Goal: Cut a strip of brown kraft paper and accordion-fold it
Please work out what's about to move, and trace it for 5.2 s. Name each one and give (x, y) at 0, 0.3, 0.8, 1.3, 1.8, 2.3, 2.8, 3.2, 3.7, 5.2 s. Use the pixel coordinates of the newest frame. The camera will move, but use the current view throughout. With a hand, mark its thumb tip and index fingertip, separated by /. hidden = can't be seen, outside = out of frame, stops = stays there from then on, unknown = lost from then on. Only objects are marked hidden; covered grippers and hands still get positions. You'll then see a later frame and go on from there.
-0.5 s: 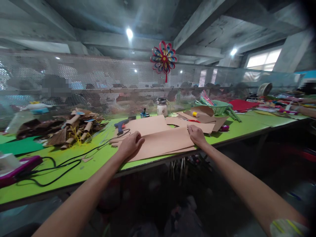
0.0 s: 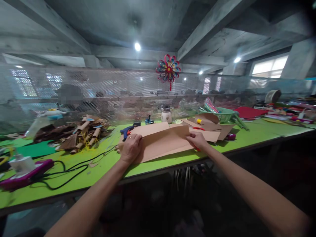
single brown kraft paper strip: (163, 141) (167, 128) (192, 120) (198, 112) (198, 118) (168, 151) (153, 163) (148, 174) (150, 178) (160, 196)
stack of brown kraft paper strips: (164, 147) (165, 138) (187, 130) (193, 128) (189, 131) (183, 136) stops
left hand: (142, 139)/(142, 140) (136, 136)/(135, 129) (140, 139)/(140, 134) (141, 141)/(142, 139) (145, 143)/(144, 143) (162, 148)/(163, 142) (148, 164)/(147, 156) (142, 180)/(141, 168) (149, 201)/(155, 193) (152, 181)/(156, 173)
right hand: (185, 137)/(186, 137) (192, 128)/(192, 133) (209, 126)/(206, 131) (216, 118)/(213, 124) (210, 118)/(209, 122) (165, 171)/(163, 166) (173, 189)/(172, 203) (173, 202)/(163, 187) (171, 223)/(163, 208) (165, 150)/(161, 150)

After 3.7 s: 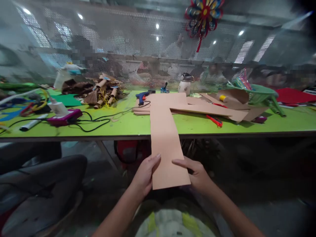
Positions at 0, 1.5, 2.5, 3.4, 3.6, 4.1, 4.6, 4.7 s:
single brown kraft paper strip: (165, 138) (176, 155) (182, 163) (189, 176) (190, 177) (192, 179) (192, 182) (192, 182)
left hand: (162, 155)/(166, 151) (167, 141)/(170, 136) (174, 127)/(176, 123) (172, 148)/(180, 141) (173, 148)/(185, 144) (174, 152)/(187, 150) (173, 153)/(185, 152) (175, 152)/(184, 150)
right hand: (179, 174)/(174, 163) (186, 115)/(180, 115) (187, 125)/(182, 124) (193, 144)/(190, 140) (197, 145)/(195, 142) (198, 147)/(195, 144) (203, 152)/(198, 152) (204, 151)/(198, 150)

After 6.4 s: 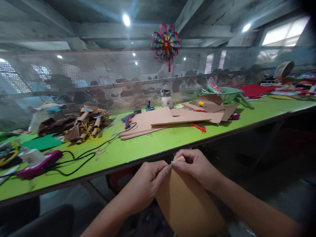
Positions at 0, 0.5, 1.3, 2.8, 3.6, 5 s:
single brown kraft paper strip: (187, 205) (187, 204) (190, 207) (178, 199) (181, 201) (183, 208)
left hand: (172, 169)/(166, 184) (172, 170)/(166, 184) (170, 170)/(168, 184) (164, 161)/(170, 157) (165, 171)/(166, 170) (170, 175)/(172, 184)
right hand: (174, 165)/(176, 168) (175, 159)/(178, 165) (175, 164)/(179, 168) (174, 160)/(171, 160) (183, 172)/(170, 170) (179, 171)/(178, 175)

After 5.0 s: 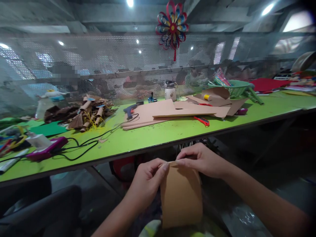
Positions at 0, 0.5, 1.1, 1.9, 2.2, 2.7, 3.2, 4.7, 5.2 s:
single brown kraft paper strip: (181, 197) (180, 197) (183, 200) (183, 200) (182, 202) (179, 207) (181, 205) (177, 207) (172, 203)
left hand: (170, 166)/(172, 175) (171, 165)/(172, 172) (172, 166)/(174, 173) (171, 167)/(169, 173) (168, 169)/(168, 177) (173, 168)/(172, 175) (169, 169)/(171, 176) (166, 173)/(163, 181) (155, 169)/(150, 174)
right hand: (179, 163)/(178, 167) (176, 164)/(177, 167) (181, 163)/(184, 169) (184, 162)/(187, 167) (184, 166)/(187, 169) (176, 172)/(178, 174) (183, 169)/(187, 172) (186, 170)/(186, 177) (193, 175)/(196, 190)

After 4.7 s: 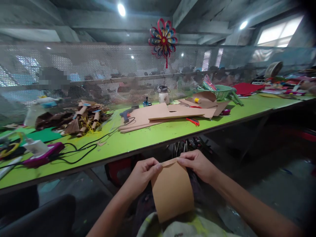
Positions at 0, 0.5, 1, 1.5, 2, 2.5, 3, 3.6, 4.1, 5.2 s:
single brown kraft paper strip: (173, 191) (169, 187) (173, 184) (181, 168) (176, 165) (177, 169) (177, 170) (174, 164) (170, 155) (164, 158)
left hand: (163, 165)/(161, 173) (154, 162)/(149, 168) (173, 156)/(173, 158) (159, 137)/(161, 137) (156, 130)/(157, 132) (155, 132)/(156, 133) (153, 133)/(155, 135) (158, 130)/(159, 132) (158, 130)/(157, 132) (156, 131)/(156, 134)
right hand: (180, 161)/(180, 168) (185, 163)/(188, 175) (178, 166)/(172, 168) (161, 136)/(160, 139) (161, 130)/(160, 131) (162, 130)/(162, 132) (168, 129)/(167, 130) (162, 129)/(162, 131) (160, 130)/(161, 131) (163, 131)/(164, 131)

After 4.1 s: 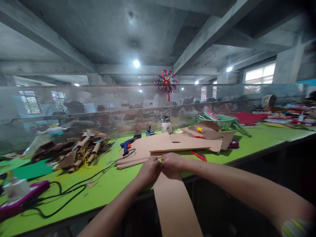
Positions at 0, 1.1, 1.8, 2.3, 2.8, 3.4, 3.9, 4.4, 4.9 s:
single brown kraft paper strip: (175, 204) (168, 211) (170, 219) (172, 232) (176, 226) (177, 221) (177, 223) (180, 226) outside
left hand: (160, 166)/(160, 169) (158, 168)/(158, 171) (155, 168)/(155, 171) (157, 172)/(154, 175) (161, 166)/(158, 166) (163, 167)/(159, 167) (160, 168)/(160, 170) (170, 171)/(163, 180) (174, 205)/(171, 219)
right hand: (163, 166)/(164, 167) (167, 168)/(168, 168) (170, 168)/(172, 166) (171, 168)/(172, 167) (172, 172)/(175, 173) (166, 161)/(164, 161) (165, 166)/(165, 168) (171, 170)/(168, 171) (192, 200)/(197, 203)

